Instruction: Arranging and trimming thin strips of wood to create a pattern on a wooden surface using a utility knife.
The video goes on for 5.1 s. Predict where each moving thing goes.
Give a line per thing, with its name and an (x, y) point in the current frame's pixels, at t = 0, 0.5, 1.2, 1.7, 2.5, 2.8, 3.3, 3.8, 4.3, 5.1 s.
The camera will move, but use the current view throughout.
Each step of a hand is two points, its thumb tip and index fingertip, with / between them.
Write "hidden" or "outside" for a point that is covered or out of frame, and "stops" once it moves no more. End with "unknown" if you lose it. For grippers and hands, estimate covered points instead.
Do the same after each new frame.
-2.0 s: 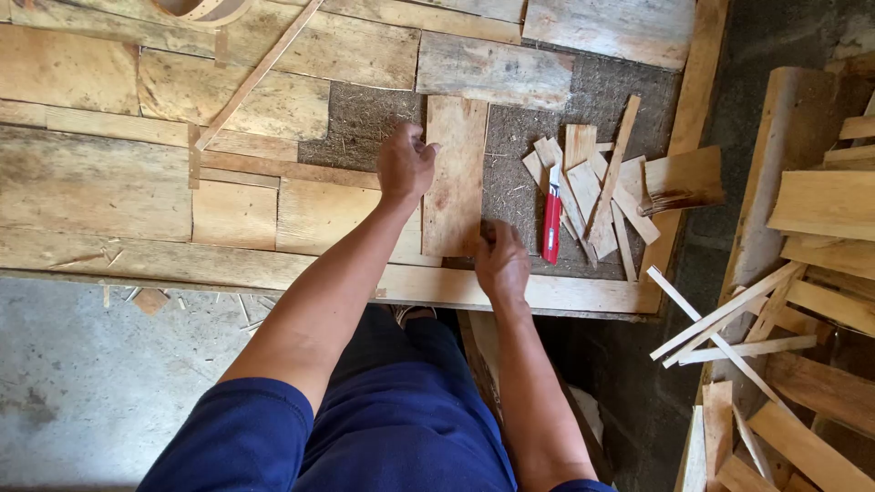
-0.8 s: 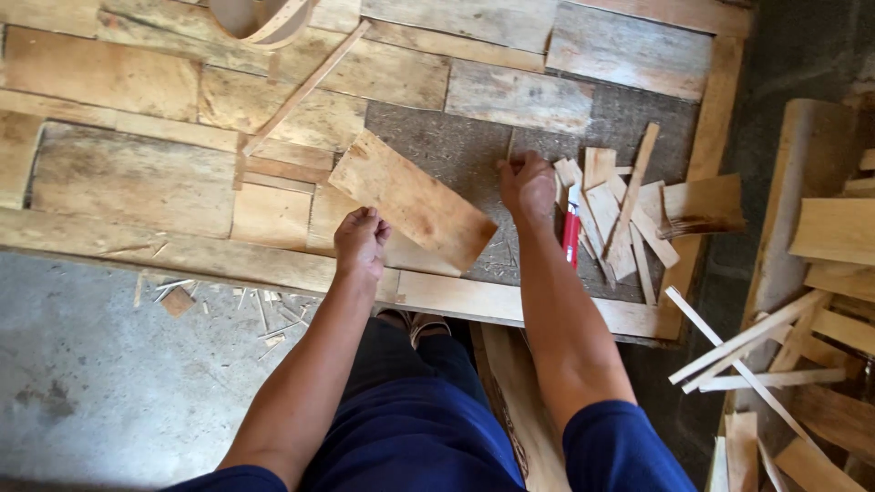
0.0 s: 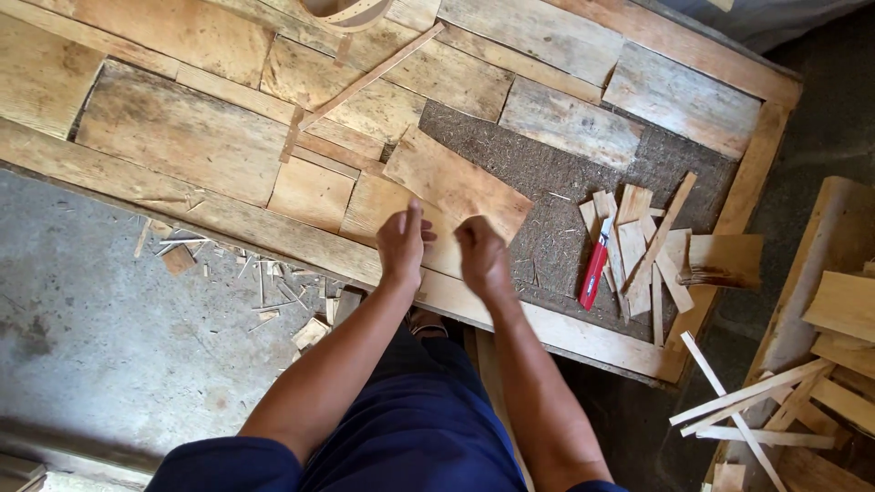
wide rectangular veneer piece: (457, 186) (451, 184) (453, 180) (486, 150) (487, 148) (496, 153) (503, 153) (500, 151) (498, 152) (488, 154)
left hand: (415, 203)/(425, 218) (254, 309)/(256, 305) (369, 163)/(365, 143) (401, 148)/(413, 128) (410, 145)/(423, 128) (418, 150)/(426, 124) (415, 145)/(443, 120) (412, 138)/(441, 119) (407, 139)/(436, 123) (351, 97)/(357, 86)
right hand: (461, 231)/(460, 234) (438, 228)/(457, 177) (471, 227)/(490, 164) (502, 189)/(520, 126) (498, 187)/(514, 122) (556, 169)/(567, 153) (543, 188)/(559, 157) (543, 184)/(557, 160) (541, 194)/(558, 154) (545, 246)/(575, 220)

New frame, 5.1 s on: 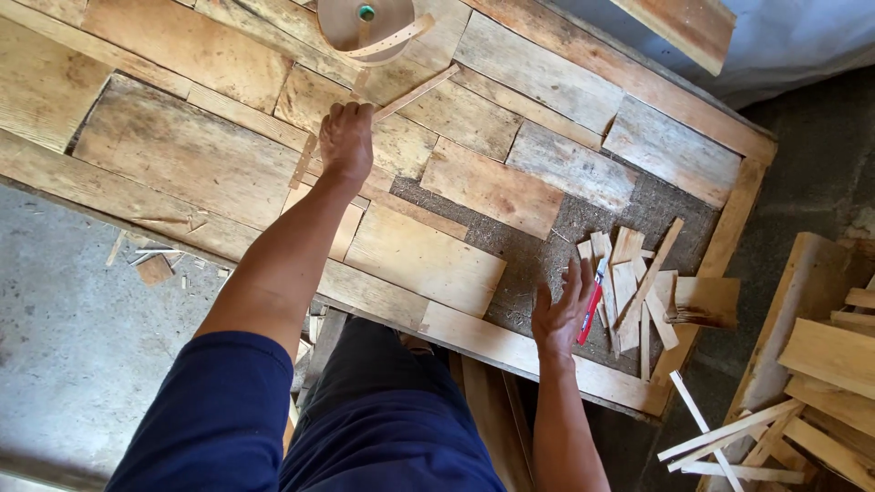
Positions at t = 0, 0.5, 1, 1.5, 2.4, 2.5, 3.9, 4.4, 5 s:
long thin wood strip: (387, 111) (395, 87) (261, 110) (273, 132) stops
short pale stained veneer piece: (626, 303) (626, 303) (626, 303) (626, 303) (664, 322) (666, 323) (670, 306) (677, 304) (671, 308)
narrow tan wood stick: (649, 276) (649, 276) (650, 286) (646, 276) (656, 288) (657, 289) (664, 281) (672, 286) (669, 299)
short tan veneer piece: (626, 247) (626, 247) (626, 247) (626, 247) (622, 271) (624, 273) (634, 280) (638, 291) (638, 291)
tapered pale wood strip: hidden hidden hidden hidden (640, 328) (642, 327) (619, 291) (660, 293) (710, 311)
left hand: (358, 127)/(365, 117) (356, 124)/(361, 114) (277, 156)/(254, 148) (284, 236)/(269, 229) (370, 312)/(362, 304) (379, 313)/(370, 304) (385, 323)/(381, 318) stops
right hand: (543, 282)/(574, 259) (559, 311)/(588, 294) (614, 344)/(637, 335) (612, 339)/(645, 329) (622, 358)/(657, 352) (626, 358)/(651, 356) (607, 327)/(620, 318) (633, 329)/(644, 325) (679, 339)/(676, 333)

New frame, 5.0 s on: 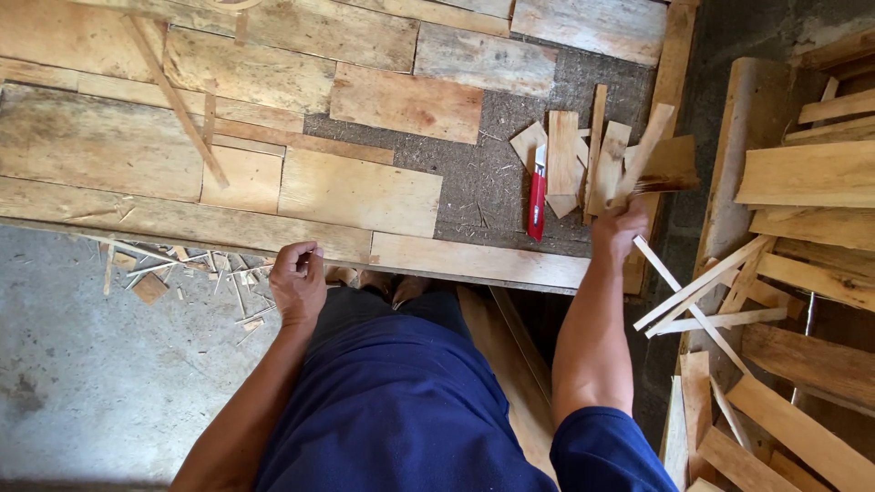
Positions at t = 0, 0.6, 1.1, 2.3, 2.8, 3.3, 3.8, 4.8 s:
short pale stained veneer piece: (610, 165) (610, 165) (610, 165) (606, 170) (518, 169) (483, 165) (612, 161) (614, 177)
tapered pale wood strip: (643, 156) (569, 146) (574, 149) (574, 161) stops
left hand: (318, 248)/(314, 245) (326, 247)/(321, 243) (328, 249)/(323, 244) (331, 251)/(327, 245) (350, 238)/(346, 230) (399, 218)/(387, 196) (388, 250)/(381, 236) (430, 270)/(418, 270)
right hand: (630, 201)/(628, 197) (563, 195)/(572, 184) (579, 193)/(591, 190) (587, 213)/(621, 197) (544, 192)/(554, 178) (503, 208)/(513, 186) (578, 200)/(614, 195) (607, 284)/(615, 278)

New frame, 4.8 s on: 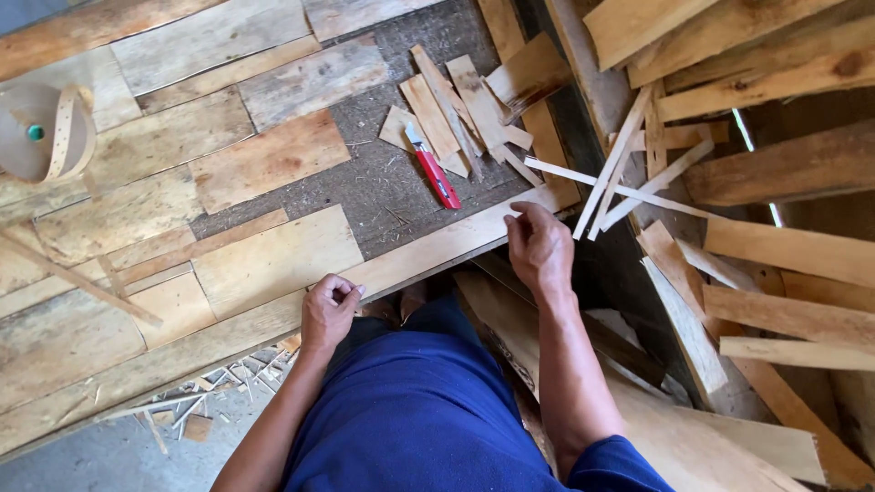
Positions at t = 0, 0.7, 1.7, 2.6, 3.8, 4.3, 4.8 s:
long knotted veneer strip: (772, 85) (772, 85) (772, 85) (772, 85) (823, 82) (764, 116) (468, 205)
left hand: (361, 288)/(350, 294) (388, 288)/(382, 287) (385, 287)/(381, 285) (380, 289)/(374, 286) (375, 293)/(371, 292) (386, 277)/(381, 274) (331, 247)/(332, 238)
right hand: (507, 218)/(514, 207) (666, 317)/(675, 314) (750, 322)/(775, 353) (771, 305)/(819, 364) (752, 109)/(752, 109) (687, 121)/(674, 103) (370, 259)/(355, 230)

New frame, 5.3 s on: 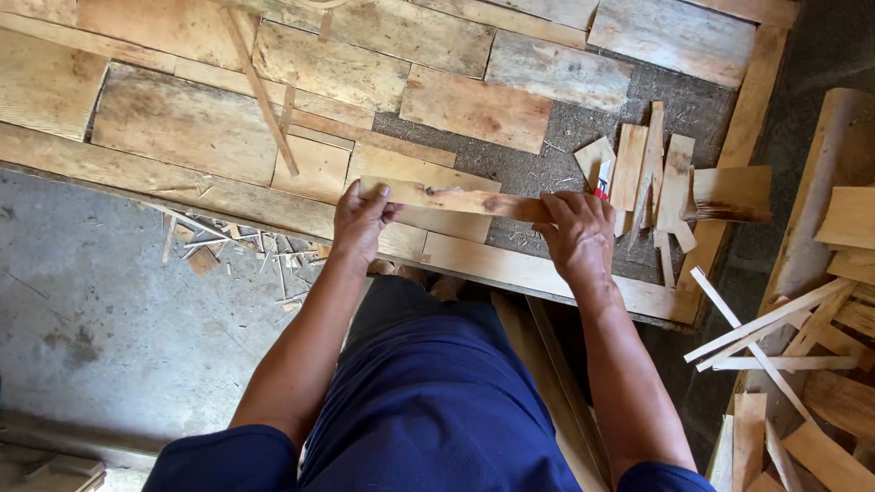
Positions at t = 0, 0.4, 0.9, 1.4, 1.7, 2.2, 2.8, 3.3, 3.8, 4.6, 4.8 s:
long knotted veneer strip: (476, 202) (473, 188) (480, 180) (472, 168) (472, 159) (473, 152) stops
left hand: (387, 185)/(383, 181) (380, 169)/(378, 172) (369, 160)/(382, 163) (377, 153)/(377, 152) (376, 152)/(371, 144) (370, 152)/(371, 130) (372, 155)/(380, 136) (374, 155)/(381, 135) (376, 156)/(381, 136) stops
right hand: (535, 227)/(545, 195) (531, 211)/(542, 186) (532, 203)/(538, 179) (529, 191)/(534, 172) (530, 186)/(533, 165) (533, 179)/(533, 161) (529, 175)/(531, 158) (532, 174)/(534, 156) (530, 171)/(535, 157) (534, 184)/(555, 154) (537, 186)/(561, 158)

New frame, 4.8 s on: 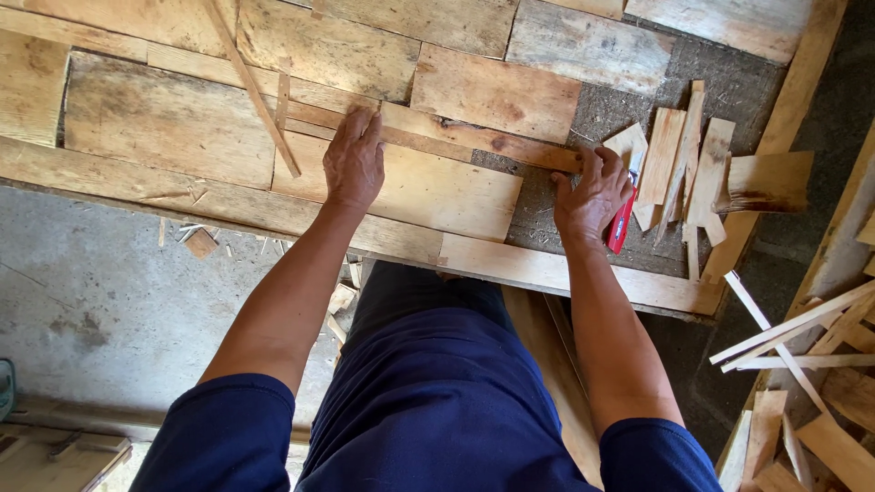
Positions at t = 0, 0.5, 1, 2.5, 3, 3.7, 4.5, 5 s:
red utility knife: (625, 206) (625, 206) (629, 199) (666, 199) (644, 202) (624, 185) (625, 180) (623, 168)
left hand: (379, 146)/(377, 114) (379, 142)/(372, 115) (378, 138)/(374, 112) (535, 182)/(550, 156) (519, 176)/(526, 160) (408, 150)/(383, 120) stops
right hand: (554, 178)/(584, 148) (578, 184)/(604, 163) (579, 181)/(593, 163) (626, 211)/(647, 207) (598, 198)/(609, 200) (594, 169)/(603, 181) (590, 168)/(600, 182) (572, 161)/(605, 174)

